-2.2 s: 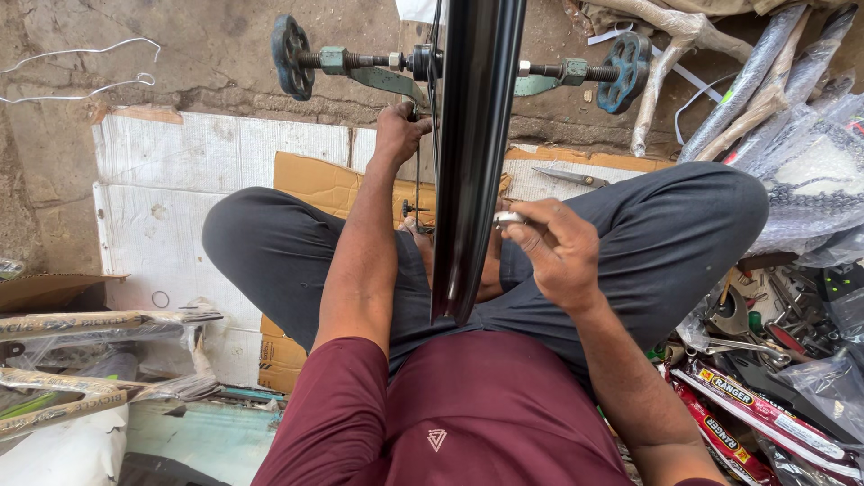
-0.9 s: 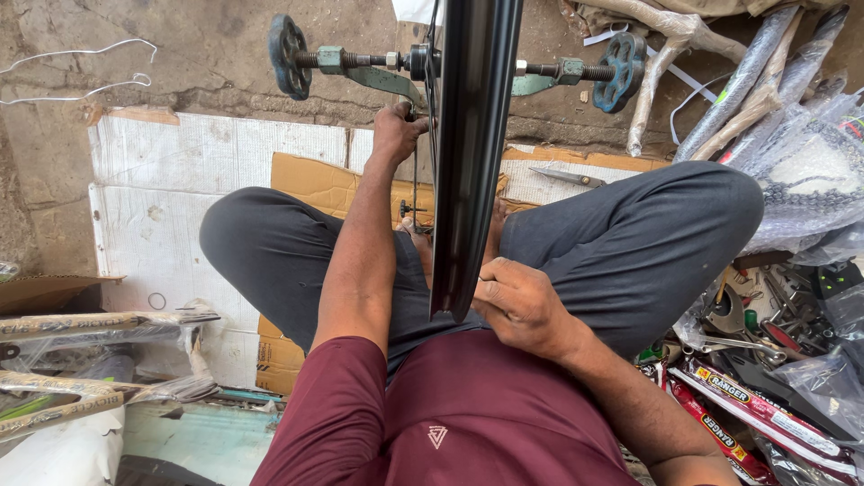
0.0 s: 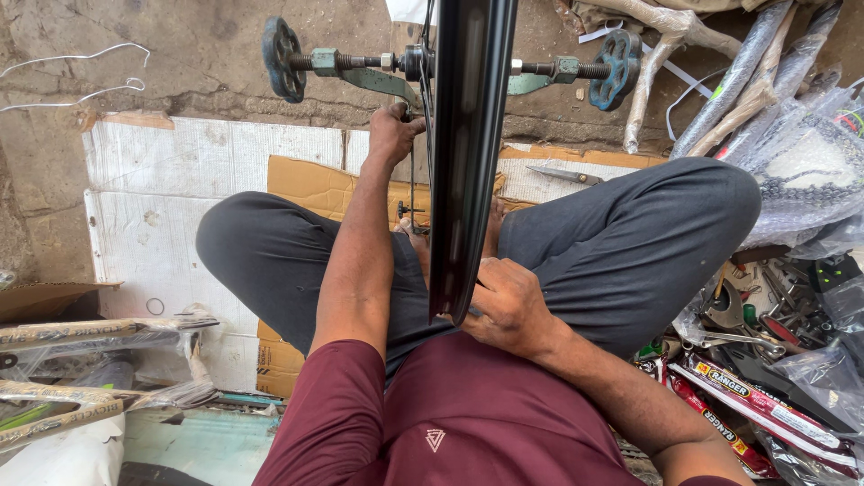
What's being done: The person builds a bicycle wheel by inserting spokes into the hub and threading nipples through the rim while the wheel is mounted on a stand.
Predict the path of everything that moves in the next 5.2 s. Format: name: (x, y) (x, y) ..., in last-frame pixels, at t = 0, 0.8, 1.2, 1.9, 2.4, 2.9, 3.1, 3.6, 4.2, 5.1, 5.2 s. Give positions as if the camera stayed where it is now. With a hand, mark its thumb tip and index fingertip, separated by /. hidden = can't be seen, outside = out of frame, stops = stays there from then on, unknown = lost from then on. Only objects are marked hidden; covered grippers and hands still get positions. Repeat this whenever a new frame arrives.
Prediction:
black spoked bicycle wheel: (468, 108) (463, 112) (462, 112) (453, 120) (471, 83) (505, 19) (503, 20) (504, 28) (495, 11) (510, 18) outside
small round metal spoke wrench: (481, 283) (475, 302) (501, 274) (537, 236) hidden hidden hidden hidden hidden hidden hidden
left hand: (431, 120)/(416, 112) (426, 121)/(415, 114) (426, 120)/(413, 112) (459, 216)/(457, 215) outside unknown
right hand: (444, 306)/(458, 299) (428, 347)/(448, 316) (434, 347)/(451, 333) (542, 250)/(534, 224) (477, 415)/(505, 428) unknown

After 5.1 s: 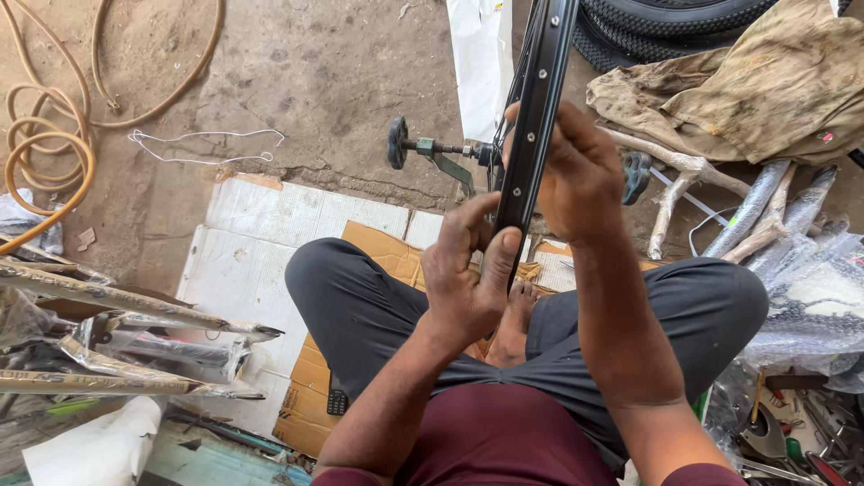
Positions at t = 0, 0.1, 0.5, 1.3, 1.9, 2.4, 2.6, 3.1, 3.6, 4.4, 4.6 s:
black spoked bicycle wheel: (527, 149) (528, 134) (523, 136) (532, 140) (529, 147) (527, 149) (527, 158) (530, 152) (526, 148) (521, 143) (524, 130)
small round metal spoke wrench: hidden hidden hidden (560, 168) hidden hidden hidden (552, 145) hidden hidden hidden
left hand: (514, 231)/(498, 196) (514, 230)/(498, 196) (505, 236)/(492, 207) (513, 244)/(502, 219) (519, 227)/(512, 206) (519, 219)/(513, 200) (517, 205)/(516, 190) (521, 205)/(511, 184) (517, 201)/(504, 159) (505, 226)/(489, 187) (505, 225)/(488, 189)
right hand: (550, 131)/(517, 117) (530, 147)/(515, 109) (491, 131)/(532, 154) (505, 161)/(533, 138) (535, 151)/(528, 134) (552, 138)/(536, 118) (560, 127)/(546, 154) (566, 166)/(556, 156) (521, 163)/(510, 135) (549, 194)/(489, 169) (529, 214)/(490, 173)

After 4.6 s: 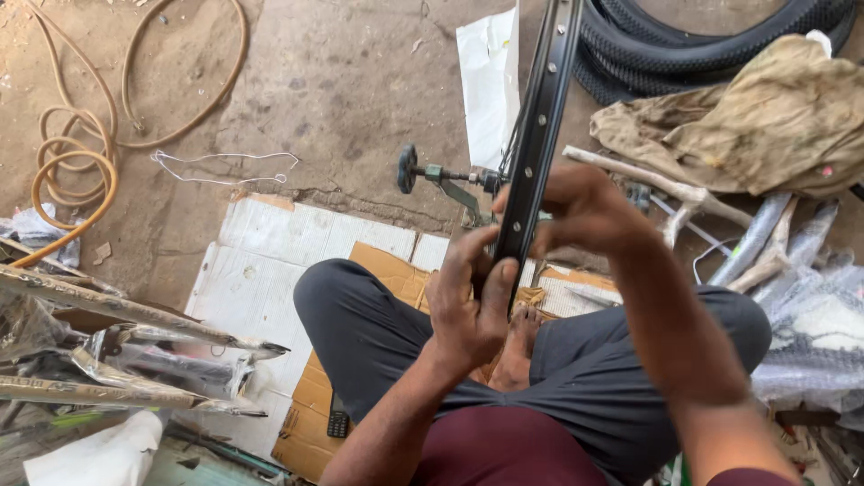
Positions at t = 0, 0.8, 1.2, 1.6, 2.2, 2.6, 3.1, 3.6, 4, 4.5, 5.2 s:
black spoked bicycle wheel: (529, 173) (527, 168) (532, 172) (529, 177) (523, 182) (519, 176) (515, 171) (509, 174) (512, 166) (509, 188) (507, 208)
small round metal spoke wrench: hidden hidden hidden hidden hidden hidden (550, 178) (546, 177) (542, 171) (591, 207) hidden
left hand: (510, 261)/(495, 226) (503, 237)/(486, 210) (510, 233)/(489, 193) (527, 186)/(511, 146) (539, 93)/(521, 69) (536, 87)/(522, 56) (539, 88)/(528, 57) (536, 82)/(524, 53) (541, 78)/(525, 36) unknown
right hand: (533, 251)/(497, 211) (520, 205)/(499, 192) (546, 177)/(522, 172) (552, 178)/(531, 173) (539, 192)/(536, 160) (531, 188)/(525, 131) (517, 159)/(539, 174) (518, 171)/(534, 148) (512, 165)/(528, 168) (608, 216)/(602, 206) (522, 223)/(526, 217)

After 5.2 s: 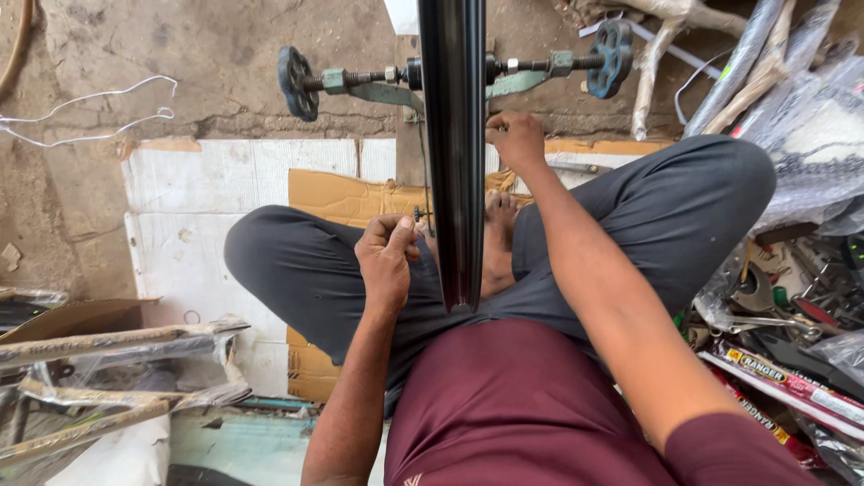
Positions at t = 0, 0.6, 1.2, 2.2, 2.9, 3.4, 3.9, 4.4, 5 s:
black spoked bicycle wheel: (455, 108) (455, 108) (474, 107) stops
left hand: (406, 218)/(410, 222) (407, 233)/(411, 236) (436, 276)/(436, 262) (450, 292)/(451, 266) (451, 293)/(448, 267) (452, 291)/(448, 268) (450, 293)/(447, 269) (448, 289)/(445, 267) (456, 288)/(454, 269)
right hand: (480, 122)/(484, 113) (486, 107)/(485, 101) (484, 109)/(485, 127) (487, 101)/(487, 132) (493, 95)/(487, 131) (485, 108)/(484, 133) (485, 103)/(483, 133) (480, 113)/(481, 134) (487, 107)/(480, 134)

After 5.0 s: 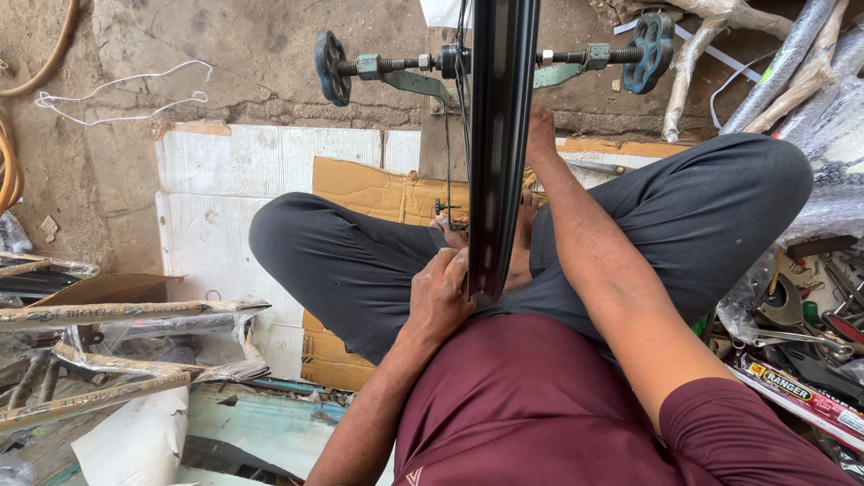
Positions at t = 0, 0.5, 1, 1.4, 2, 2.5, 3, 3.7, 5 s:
black spoked bicycle wheel: (501, 101) (495, 100) (480, 109) (466, 131) (469, 154) (466, 157) (493, 73) (494, 66) (467, 49)
left hand: (473, 266)/(472, 247) (478, 275)/(476, 258) (476, 275)/(469, 251) (471, 184)/(479, 183) (481, 234)/(471, 219) (485, 249)/(481, 243) (470, 230)/(471, 225) (484, 250)/(472, 248) (483, 208)/(482, 199)
right hand: (513, 95)/(505, 121) (510, 100)/(505, 122) (501, 123)/(514, 121) (527, 175)/(521, 163) (496, 232)/(492, 226) (494, 224)/(492, 225) (484, 231)/(477, 235) (490, 209)/(486, 207) (489, 227)/(493, 214)

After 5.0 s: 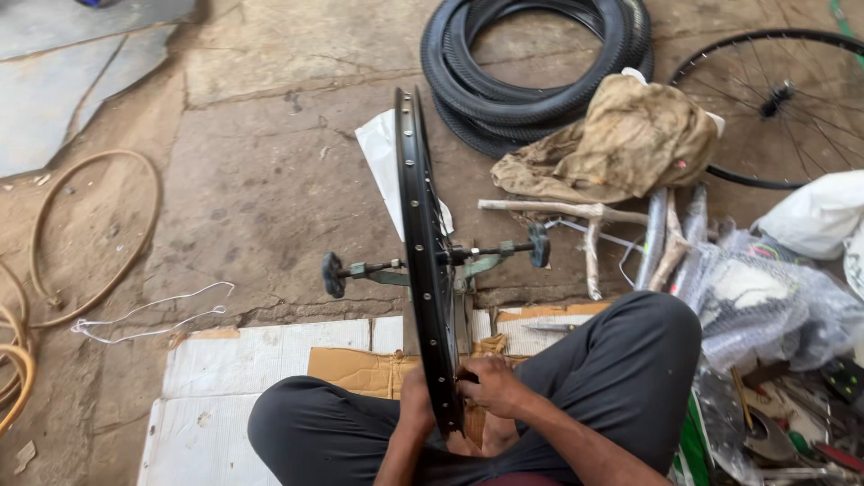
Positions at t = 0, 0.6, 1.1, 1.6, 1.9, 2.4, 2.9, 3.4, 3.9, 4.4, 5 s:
left hand: (451, 369)/(450, 362) (443, 330)/(455, 333) (451, 361)/(437, 359) (441, 370)/(452, 371) (448, 388)/(455, 381) (458, 387)/(451, 384) (439, 390)/(451, 386) (465, 385)/(446, 383) (452, 395)/(452, 393) (460, 372)/(436, 370) (424, 360)/(426, 339)
right hand: (460, 386)/(462, 375) (483, 356)/(470, 334) (450, 367)/(444, 352) (444, 383)/(442, 373) (455, 376)/(449, 364) (448, 364)/(449, 359) (442, 366)/(441, 369) (447, 354)/(451, 369) (448, 366)/(448, 370) (460, 384)/(449, 367) (449, 382)/(445, 387)

